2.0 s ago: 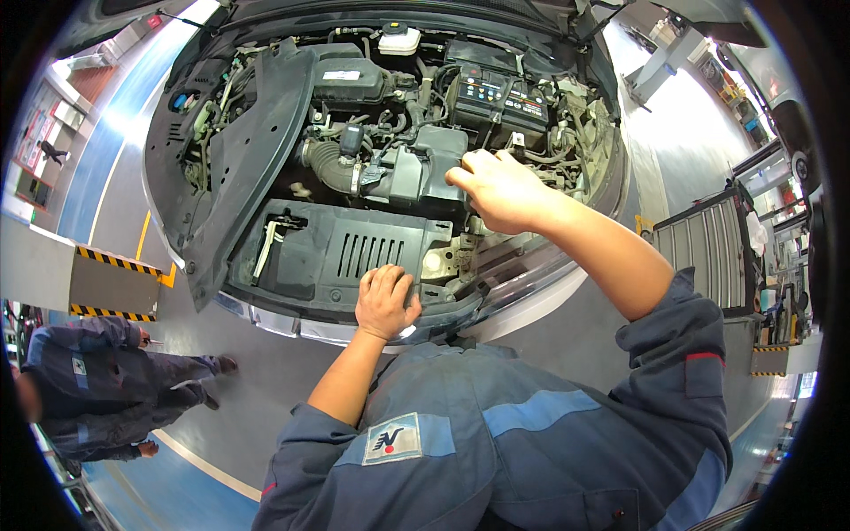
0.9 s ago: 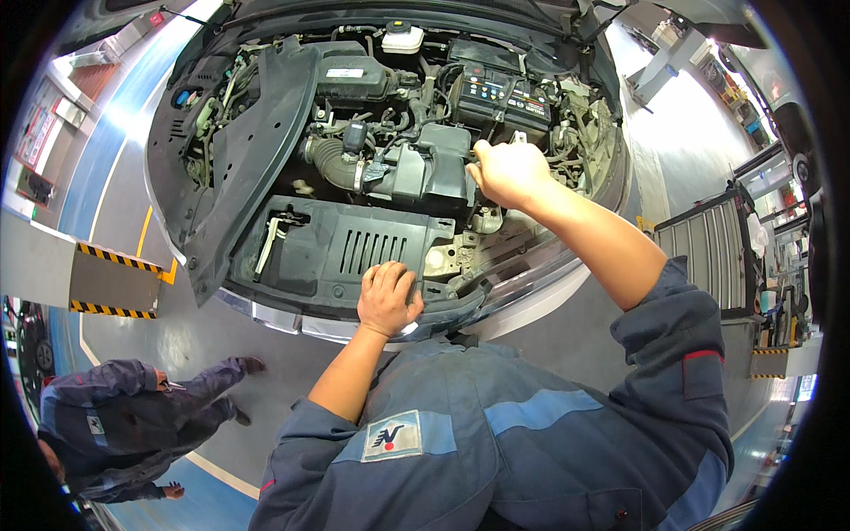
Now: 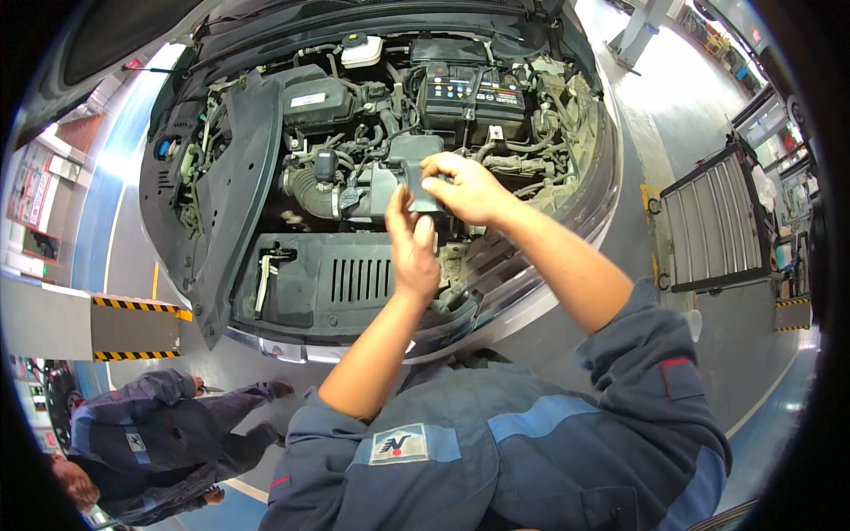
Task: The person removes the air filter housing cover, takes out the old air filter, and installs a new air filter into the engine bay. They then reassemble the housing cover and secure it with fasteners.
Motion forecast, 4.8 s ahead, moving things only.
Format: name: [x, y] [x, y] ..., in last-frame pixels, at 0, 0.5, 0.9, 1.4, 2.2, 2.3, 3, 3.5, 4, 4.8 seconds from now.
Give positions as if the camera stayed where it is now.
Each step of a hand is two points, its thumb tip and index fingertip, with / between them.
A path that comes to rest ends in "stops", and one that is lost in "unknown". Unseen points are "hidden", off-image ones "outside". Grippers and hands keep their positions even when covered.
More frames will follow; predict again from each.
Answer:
black-handled screwdriver: [432, 199] [449, 183] [443, 192] [447, 209] [446, 204] [447, 204] [474, 208] [480, 214] [461, 197] [474, 169]
left hand: [426, 220]/[406, 191] [457, 175]/[439, 143] [422, 150]/[417, 132] [442, 171]/[443, 183] [434, 169]/[438, 195] [434, 169]/[438, 194] [460, 171]/[468, 188] [489, 187]/[479, 203] [451, 228]/[436, 210] [327, 295]/[314, 285]
right hand: [424, 183]/[424, 175] [461, 168]/[445, 154] [463, 177]/[439, 164] [461, 232]/[445, 207] [517, 214]/[529, 190] [517, 214]/[530, 192] [518, 214]/[531, 196] [521, 213]/[533, 197] [480, 214]/[475, 198] [479, 206]/[483, 181]

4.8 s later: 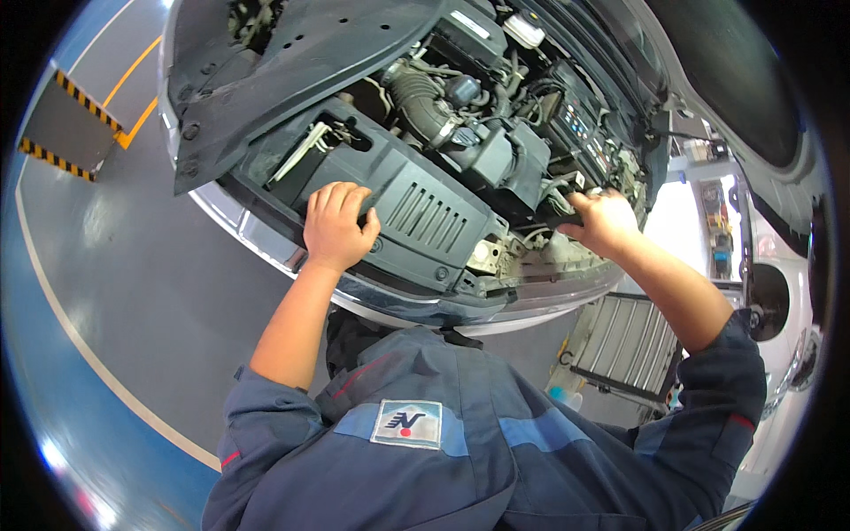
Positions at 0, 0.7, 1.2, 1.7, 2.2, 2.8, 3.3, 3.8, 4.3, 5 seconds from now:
black-handled screwdriver: [579, 202] [573, 212] [560, 213] [568, 216] [556, 88] [528, 97] [527, 97] [492, 79] [515, 77] [512, 111]
left hand: [369, 211]/[367, 192] [367, 213]/[365, 196] [363, 213]/[360, 198] [360, 216]/[357, 201] [353, 233]/[352, 221] [344, 246]/[346, 227] [347, 243]/[349, 225] [356, 231]/[355, 218] [357, 224]/[358, 206] [350, 225]/[348, 204]
right hand: [563, 230]/[576, 215] [561, 227]/[582, 215] [555, 239]/[569, 219] [561, 225]/[589, 226] [579, 97]/[582, 78] [548, 103]/[547, 88] [546, 102]/[546, 87] [510, 98]/[496, 89] [526, 76]/[523, 65] [543, 99]/[540, 108]

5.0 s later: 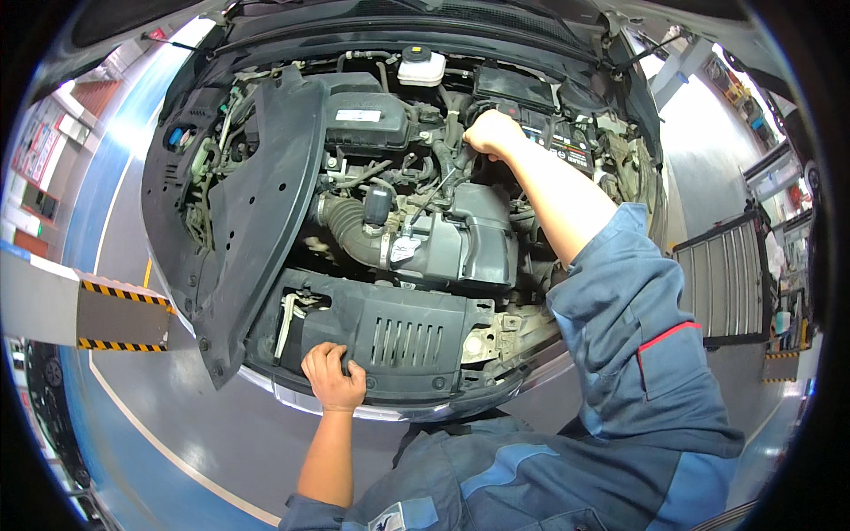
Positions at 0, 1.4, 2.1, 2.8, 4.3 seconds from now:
black-handled screwdriver: [454, 167] [419, 177] [415, 172] [423, 171] [439, 178]
left hand: [352, 363]/[343, 349] [350, 367]/[340, 350] [354, 365]/[343, 348] [441, 197]/[429, 202] [440, 193]/[434, 211]
right hand: [475, 135]/[481, 143] [417, 157]/[419, 142] [397, 151]/[409, 137] [403, 158]/[419, 143] [434, 164]/[442, 156]

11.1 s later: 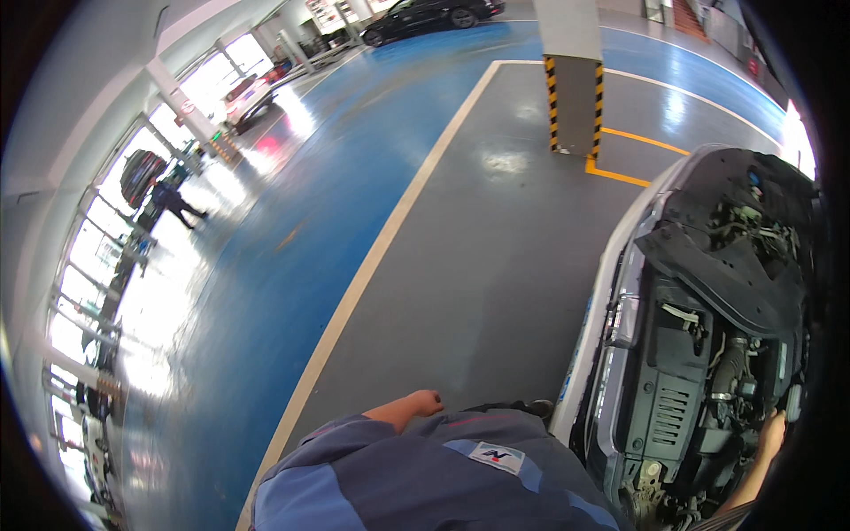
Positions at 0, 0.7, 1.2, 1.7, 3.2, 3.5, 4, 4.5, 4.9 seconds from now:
black-handled screwdriver: hidden hidden hidden hidden [664, 502] [667, 523] outside hidden hidden
left hand: [443, 409]/[438, 403] [446, 396]/[441, 393] [447, 400]/[441, 394] [438, 408]/[431, 405] [475, 385]/[470, 380] [468, 390]/[462, 383] stops
right hand: [774, 412]/[781, 411] [760, 432]/[770, 422] [761, 409]/[766, 409] [759, 424]/[768, 419] [662, 493]/[662, 494] [664, 502]/[667, 497] [683, 511]/[688, 507] unknown

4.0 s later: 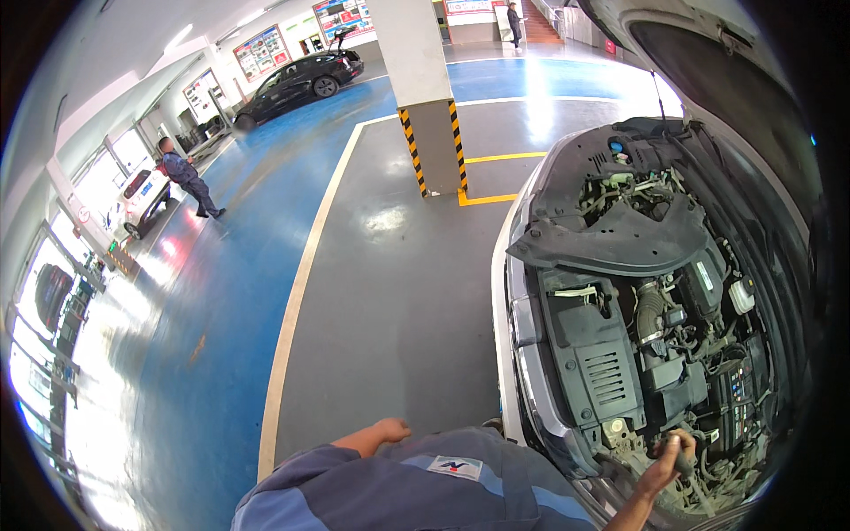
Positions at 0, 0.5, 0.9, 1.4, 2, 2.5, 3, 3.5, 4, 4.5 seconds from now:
black-handled screwdriver: [688, 466] [680, 514] [681, 505] [685, 529] [676, 503] [716, 434] [748, 396] [723, 412] stops
left hand: [410, 435]/[406, 431] [410, 435]/[404, 433] [410, 435]/[405, 432] [409, 434]/[402, 432] [456, 369]/[452, 360] [544, 298]/[516, 292] [539, 293]/[510, 287] [535, 287]/[505, 282] stops
right hand: [674, 440]/[677, 434] [674, 515]/[703, 490] [687, 473]/[702, 460] [691, 510]/[713, 497] [707, 447]/[716, 449] [724, 451]/[734, 450] [759, 401]/[766, 391] [732, 411]/[735, 402] stops

